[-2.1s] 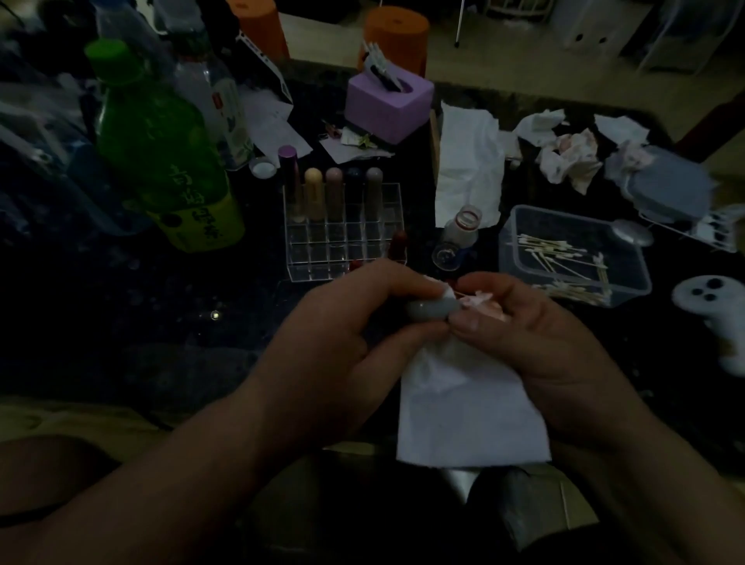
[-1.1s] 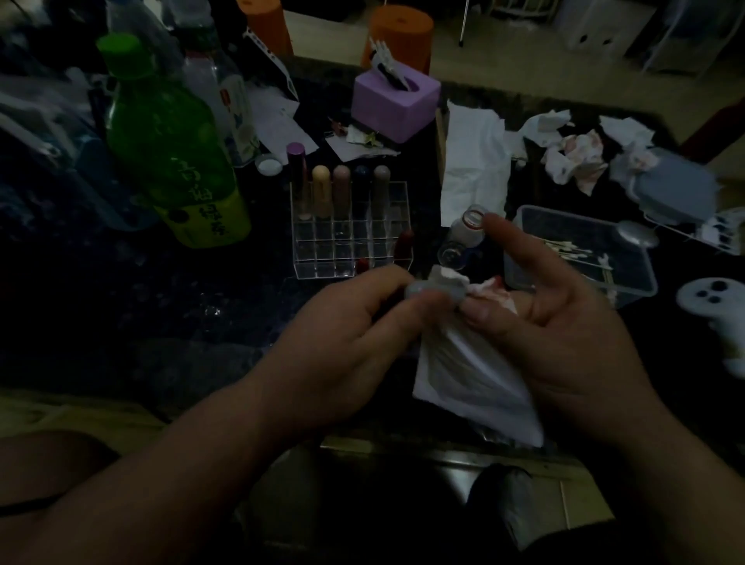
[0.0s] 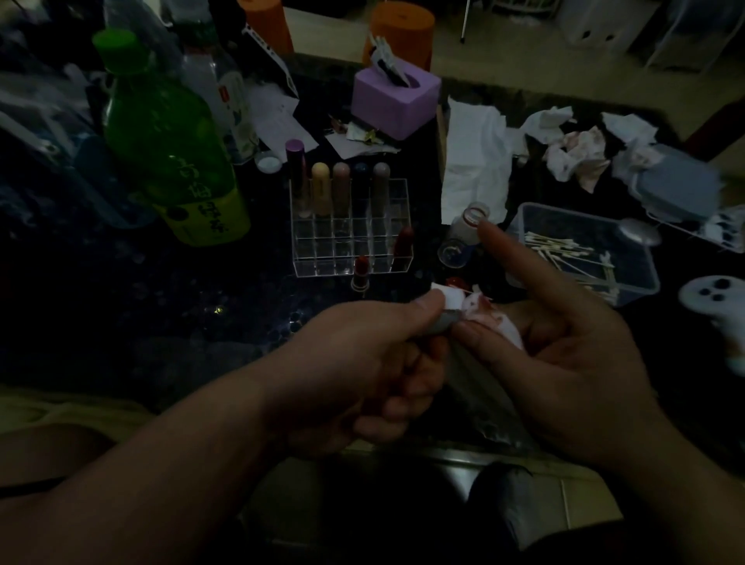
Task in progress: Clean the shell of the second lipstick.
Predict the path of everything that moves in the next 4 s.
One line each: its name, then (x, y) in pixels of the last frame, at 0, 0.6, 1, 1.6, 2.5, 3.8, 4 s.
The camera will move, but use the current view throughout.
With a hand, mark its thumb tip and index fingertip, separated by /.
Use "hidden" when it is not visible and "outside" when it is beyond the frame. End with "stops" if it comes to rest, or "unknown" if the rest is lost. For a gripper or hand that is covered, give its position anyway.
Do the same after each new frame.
gray lipstick cap: (442, 320) (427, 327) (437, 319) (431, 324) (429, 299) (408, 324) (405, 326)
white tissue with red stains: (477, 361) (475, 395) (480, 360) (475, 370) (490, 381) (451, 376) (451, 376)
left hand: (447, 294)/(441, 360) (457, 325)/(439, 347) (434, 291)/(445, 358) (438, 302)/(433, 368) (422, 300)/(450, 306) (427, 372)/(434, 316) (416, 379)/(428, 317)
right hand: (457, 319)/(479, 216) (456, 325)/(456, 251) (459, 319)/(473, 230) (451, 321)/(456, 240) (486, 309)/(464, 254) (480, 331)/(502, 335) (498, 315)/(506, 308)

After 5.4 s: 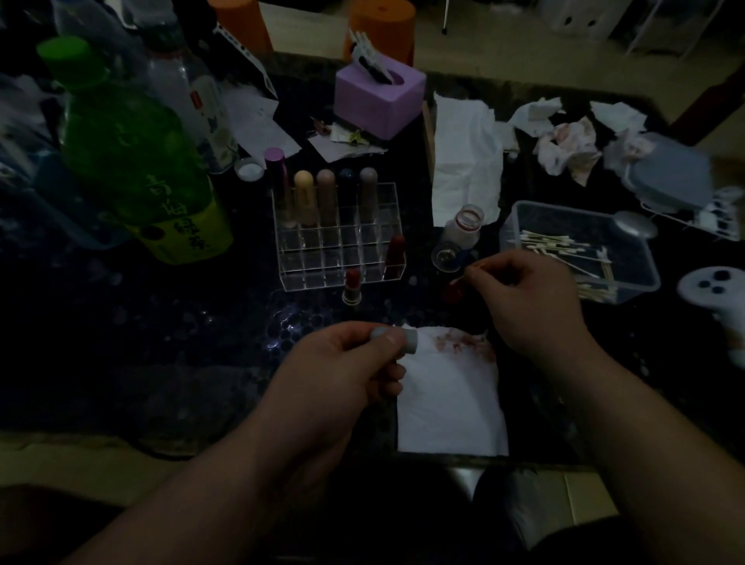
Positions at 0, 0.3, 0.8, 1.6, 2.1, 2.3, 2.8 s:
gray lipstick cap: (398, 340) (395, 332) (399, 317) (410, 322) (408, 325) (412, 328) (413, 329)
wooden cotton swab: (468, 276) (472, 278) (470, 264) (496, 319) (477, 326) (482, 331) (485, 333)
left hand: (399, 335)/(415, 341) (390, 326)/(396, 319) (389, 307)/(417, 319) (405, 287)/(428, 323) (411, 296)/(426, 327) (415, 304)/(431, 329) (416, 308)/(432, 332)
right hand: (472, 264)/(467, 269) (473, 269)/(470, 276) (481, 252)/(479, 261) (479, 311)/(479, 296) (472, 319)/(466, 308) (476, 324)/(471, 316) (472, 322)/(472, 318)

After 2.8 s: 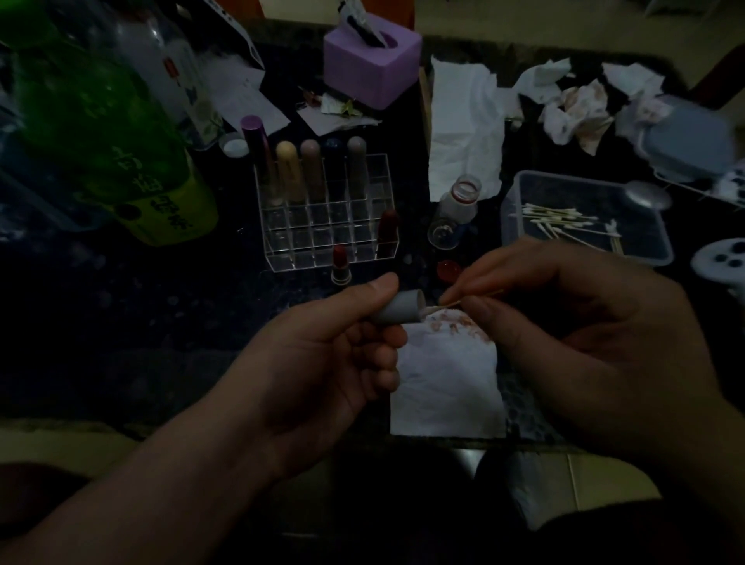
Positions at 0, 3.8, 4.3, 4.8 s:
gray lipstick cap: (398, 308) (417, 311) (438, 317) (424, 319)
wooden cotton swab: (455, 304) hidden hidden (490, 340)
left hand: (400, 284)/(420, 310) (430, 347)/(439, 295) (444, 343)/(444, 305) (431, 365)/(433, 307)

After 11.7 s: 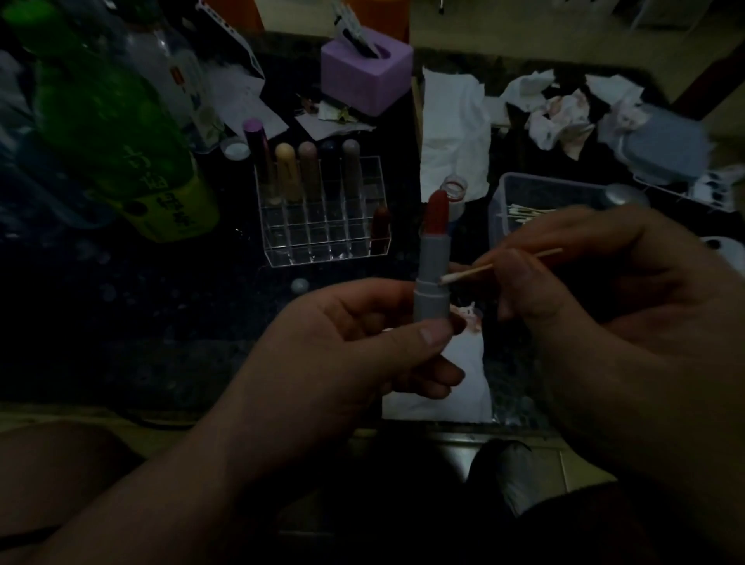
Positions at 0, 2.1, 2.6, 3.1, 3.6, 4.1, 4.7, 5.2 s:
white tissue with red stains: (448, 379) (448, 379) (448, 379) (448, 379) (448, 379) (422, 354) (411, 401) hidden
wooden cotton swab: hidden hidden (523, 247) (460, 272) (450, 269) (455, 272) (455, 272) hidden
red lipstick in gray tube: (433, 266) (430, 270) (362, 244) (366, 228) (363, 232) (378, 254) (409, 299) (389, 267)
left hand: (470, 346)/(464, 316) (479, 344)/(479, 320) (384, 296)/(379, 287) (388, 273)/(374, 256) (380, 275)/(371, 260) (395, 298)/(388, 292) (409, 361)/(410, 334) (400, 310)/(392, 287)

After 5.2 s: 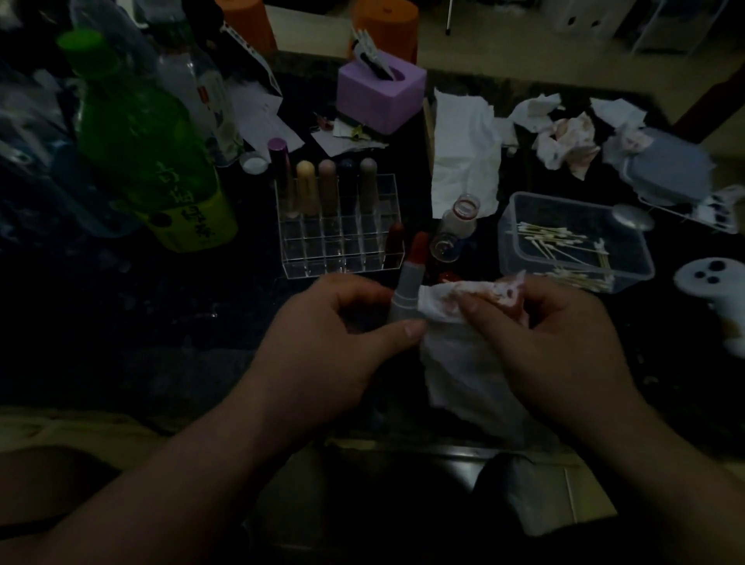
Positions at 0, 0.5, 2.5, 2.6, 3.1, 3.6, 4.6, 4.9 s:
white tissue with red stains: (471, 355) (446, 375) (449, 369) (449, 371) (455, 370) (466, 370) (482, 365) (470, 365)
red lipstick in gray tube: (410, 283) (426, 270) (473, 270) (478, 264) (474, 264) (481, 267) (477, 272) (469, 272)
left hand: (421, 324)/(412, 302) (440, 324)/(445, 310) (471, 338)/(451, 304) (464, 318)/(463, 309) (457, 324)/(456, 299) (442, 299)/(473, 309) (445, 310)/(467, 327) (466, 330)/(454, 315)
right hand: (462, 295)/(455, 289) (450, 317)/(433, 315) (460, 285)/(423, 249) (459, 283)/(413, 257) (453, 294)/(417, 254) (471, 305)/(424, 287) (466, 289)/(448, 296) (466, 296)/(443, 295)

